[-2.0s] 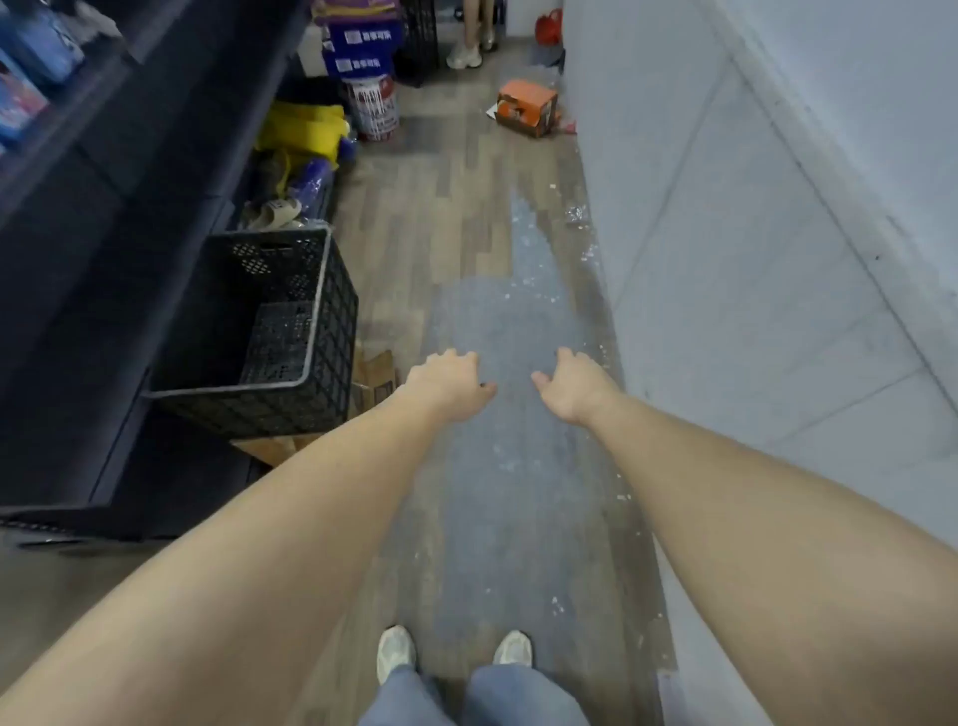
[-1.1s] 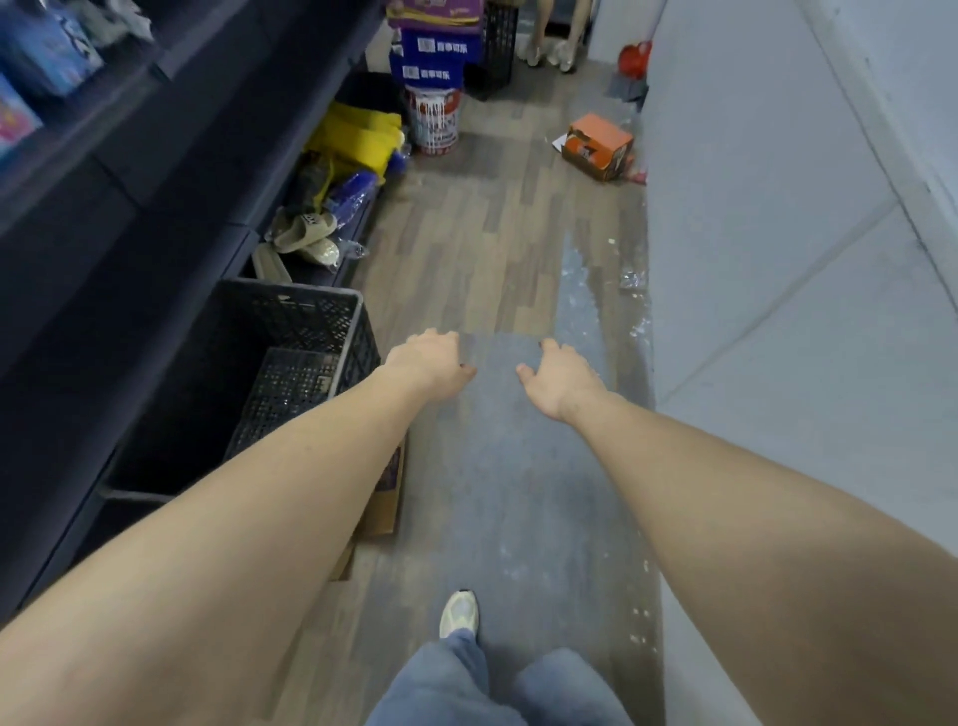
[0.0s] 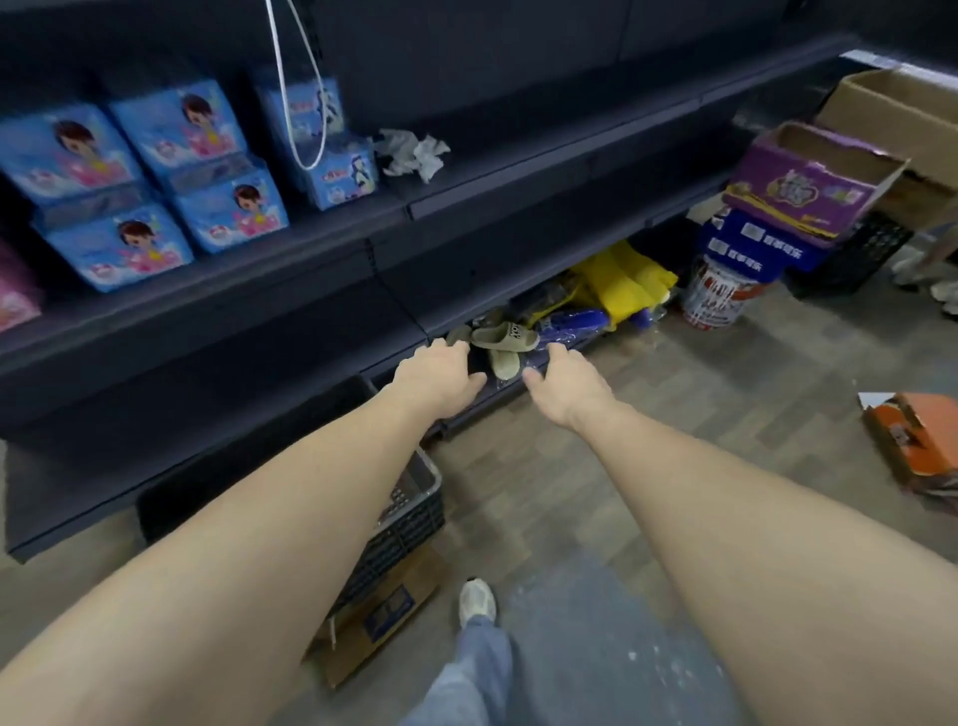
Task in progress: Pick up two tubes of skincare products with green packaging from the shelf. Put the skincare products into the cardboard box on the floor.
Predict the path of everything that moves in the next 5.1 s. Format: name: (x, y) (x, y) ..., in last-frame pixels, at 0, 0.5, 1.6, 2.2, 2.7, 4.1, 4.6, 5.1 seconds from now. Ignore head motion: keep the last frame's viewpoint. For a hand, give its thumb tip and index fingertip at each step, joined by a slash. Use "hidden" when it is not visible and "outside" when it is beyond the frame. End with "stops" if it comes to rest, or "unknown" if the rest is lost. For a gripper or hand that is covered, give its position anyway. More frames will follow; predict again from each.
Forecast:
pale green tube with dark top label: hidden outside outside outside outside (675, 259) (821, 273) (865, 256)
pale green tube with dark top label: hidden outside outside outside outside (761, 264) (915, 301) (953, 284)
left hand: (483, 372)/(463, 353) (462, 220)/(437, 208) outside outside outside (673, 299)/(647, 280) (811, 312)/(786, 291) (857, 293)/(830, 271)
right hand: (530, 365)/(550, 355) (509, 202)/(524, 188) outside outside outside (729, 299)/(752, 303) (868, 329)/(893, 340) (907, 309)/(932, 320)

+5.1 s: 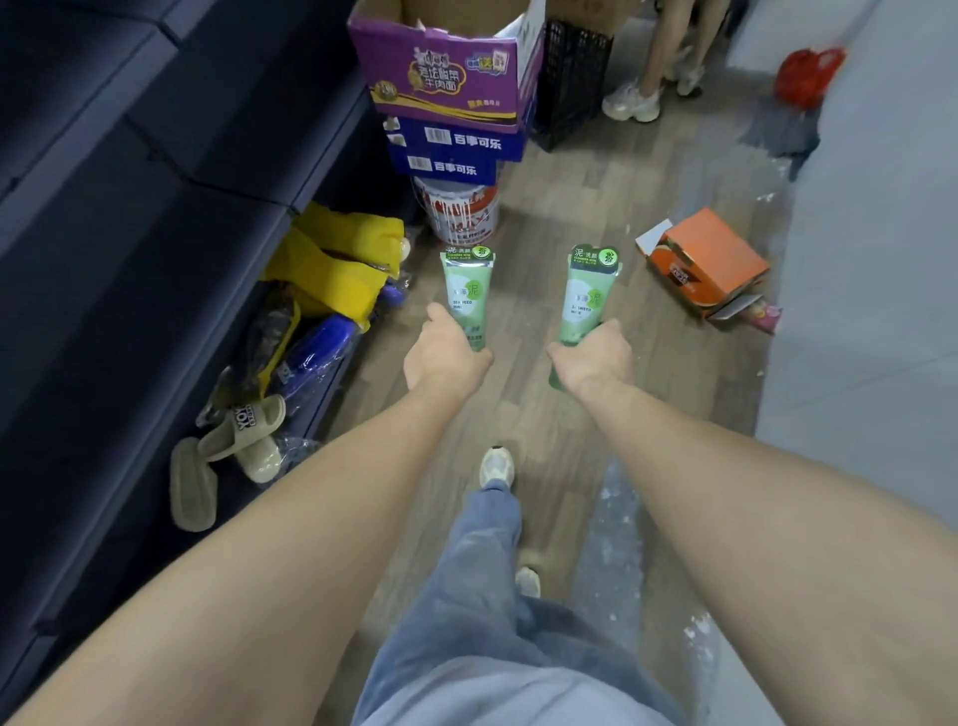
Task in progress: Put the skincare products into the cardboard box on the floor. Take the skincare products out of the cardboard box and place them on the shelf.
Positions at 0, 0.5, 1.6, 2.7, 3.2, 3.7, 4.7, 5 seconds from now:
pale green tube with dark top label: (467, 298) (489, 148) (426, 10) outside outside outside outside outside
pale green tube with dark top label: (585, 301) (591, 163) (506, 1) outside outside outside outside outside
left hand: (490, 347)/(446, 324) (505, 203)/(466, 185) (452, 56)/(420, 55) outside/(404, 1) (455, 2)/(439, 23) outside outside outside
right hand: (558, 341)/(595, 332) (570, 197)/(600, 193) (499, 35)/(521, 28) outside (454, 2)/(456, 0) outside outside outside

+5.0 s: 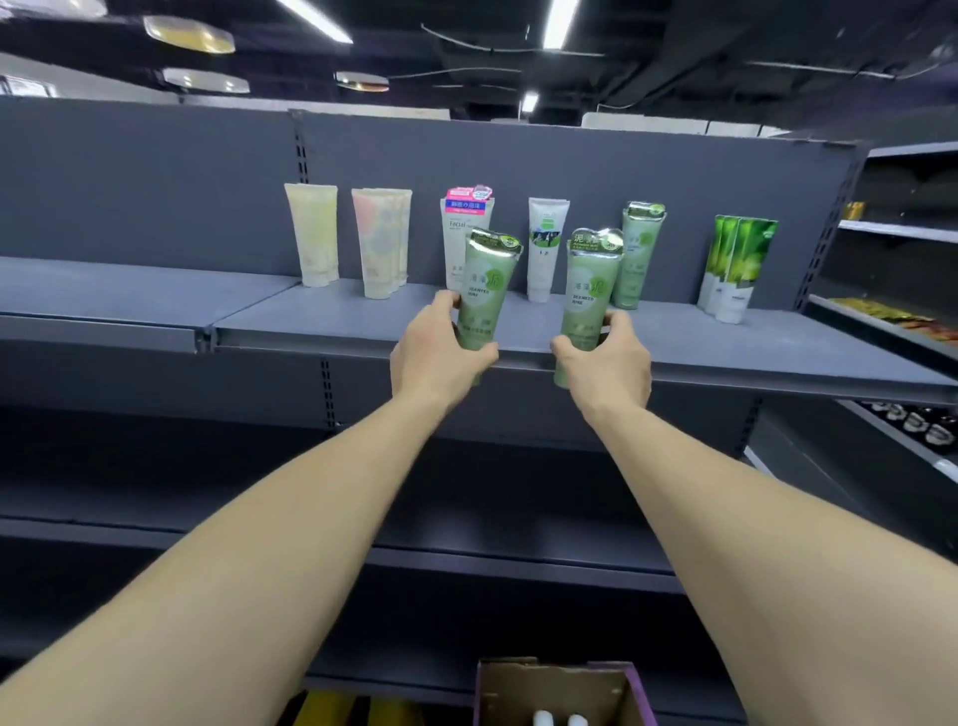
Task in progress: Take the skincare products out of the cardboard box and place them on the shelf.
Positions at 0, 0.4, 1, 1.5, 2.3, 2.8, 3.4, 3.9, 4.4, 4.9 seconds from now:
pale green tube with dark top label: (485, 295) (529, 254) (601, 251) (597, 243) (640, 262) (645, 260) (646, 268) (646, 268) (646, 268) hidden
pale green tube with dark top label: (588, 296) (659, 261) (659, 261) (643, 255) hidden hidden hidden hidden hidden hidden
left hand: (494, 345)/(467, 309) (549, 298)/(512, 277) (617, 287)/(582, 269) (612, 278)/(580, 259) (659, 295)/(623, 278) (659, 301)/(627, 279) (653, 305)/(622, 288) (621, 345)/(609, 350) (597, 554)/(583, 547) outside/(564, 716)
right hand: (563, 336)/(589, 329) (634, 297)/(656, 283) (642, 291)/(665, 284) (627, 286)/(638, 293) (662, 282)/(682, 289) (686, 293)/(689, 297) (696, 299)/(699, 295) (677, 342)/(681, 339) (618, 541)/(639, 526) outside/(629, 703)

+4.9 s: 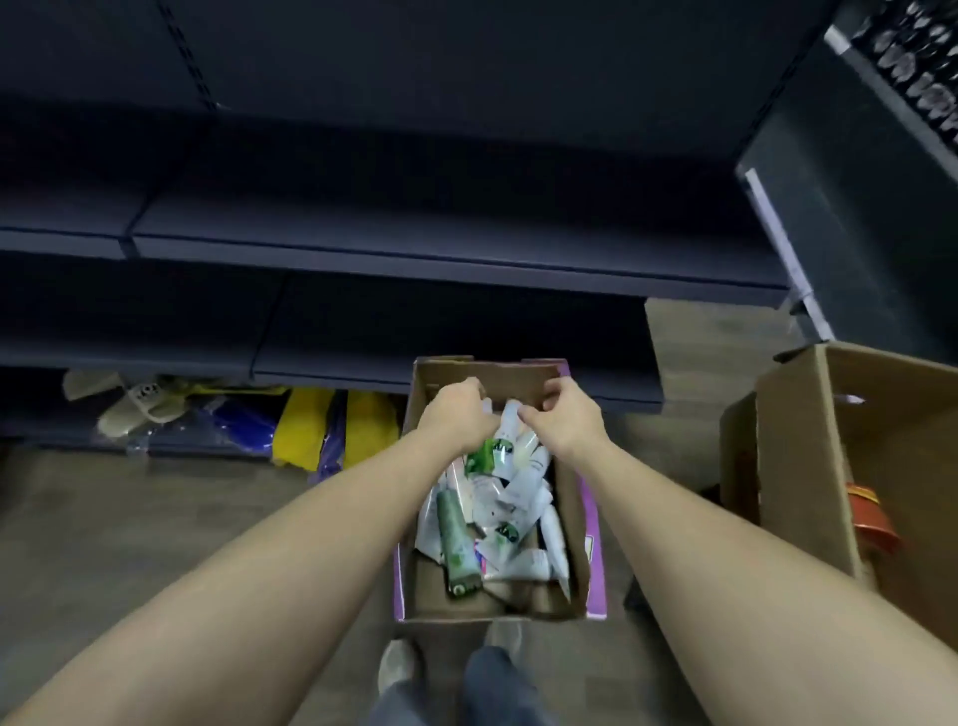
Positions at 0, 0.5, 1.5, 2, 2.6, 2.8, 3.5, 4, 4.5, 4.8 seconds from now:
pale green tube with dark top label: (455, 539) (455, 539) (491, 469) (456, 466) (463, 463) (471, 462) (478, 388) (462, 293) outside outside
bright green tube with white base: hidden hidden hidden (495, 474) (520, 457) (514, 450) (530, 401) (549, 306) outside outside
left hand: (495, 412)/(480, 395) (465, 493)/(473, 471) (476, 491)/(468, 468) (465, 491)/(445, 492) (479, 488)/(453, 484) (486, 497)/(453, 487) (489, 423)/(461, 410) (478, 333)/(437, 316) (475, 35)/(408, 1) outside
right hand: (519, 404)/(546, 384) (513, 482)/(529, 463) (534, 482)/(517, 457) (512, 477)/(514, 458) (504, 464)/(530, 470) (506, 476)/(528, 463) (516, 431)/(541, 415) (512, 333)/(559, 319) (558, 46)/(636, 17) outside

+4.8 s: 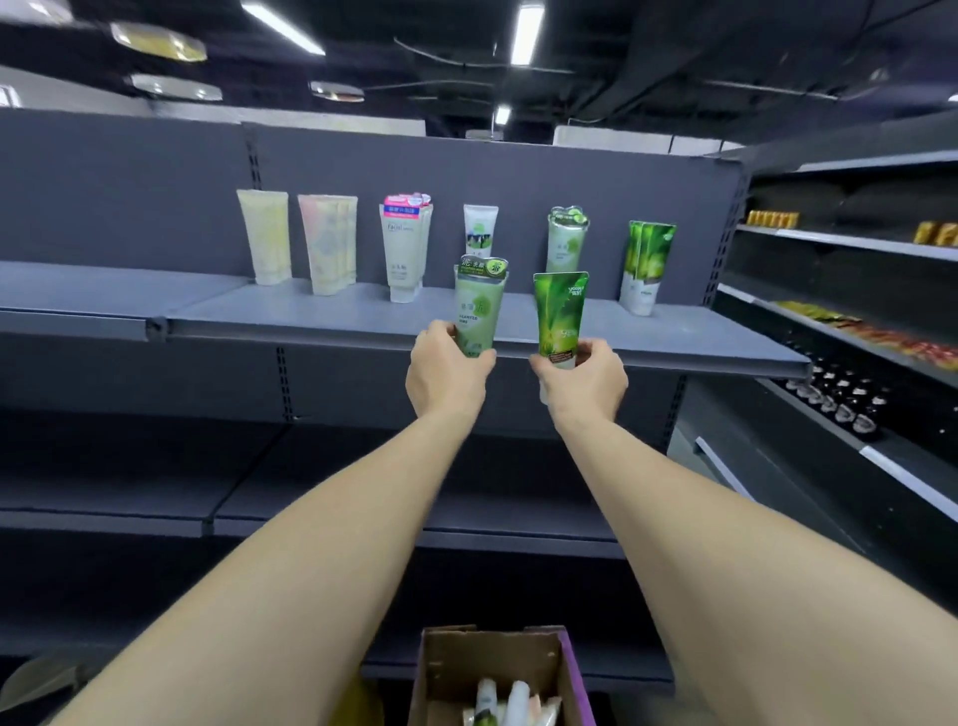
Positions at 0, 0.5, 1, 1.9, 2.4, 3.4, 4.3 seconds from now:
pale green tube with dark top label: (477, 310) (548, 267) (613, 251) (585, 254) (578, 253) (576, 265) hidden
bright green tube with white base: (558, 325) (646, 285) (691, 258) (662, 262) (665, 257) (663, 266) hidden
left hand: (490, 346)/(461, 334) (554, 305)/(521, 288) (613, 285)/(581, 273) (585, 286)/(555, 273) (576, 294)/(549, 275) (545, 337)/(540, 347) (503, 613)/(500, 592)
right hand: (532, 352)/(562, 349) (611, 309)/(643, 311) (661, 278)/(687, 279) (636, 286)/(660, 286) (642, 282)/(662, 287) (588, 330)/(599, 339) (533, 602)/(552, 583)

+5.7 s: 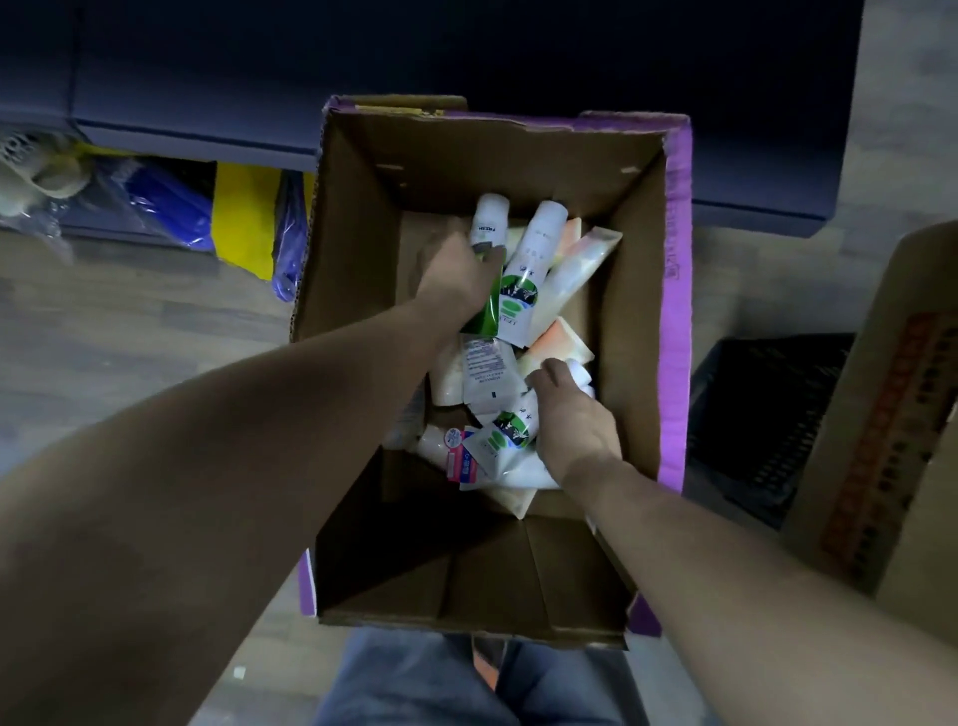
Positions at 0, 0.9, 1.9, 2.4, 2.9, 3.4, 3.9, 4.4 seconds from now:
bright green tube with white base: (485, 272) (491, 305) (476, 291) (457, 242) hidden hidden hidden hidden
white tube with cow picture: (513, 427) (540, 375) (544, 340) (647, 286) hidden hidden hidden hidden
left hand: (502, 247)/(473, 246) (478, 291)/(445, 293) (488, 347)/(442, 311) (489, 322)/(417, 289) unknown
right hand: (563, 430)/(534, 379) (526, 408)/(542, 409) (509, 374)/(559, 362) (555, 334)/(636, 319) unknown

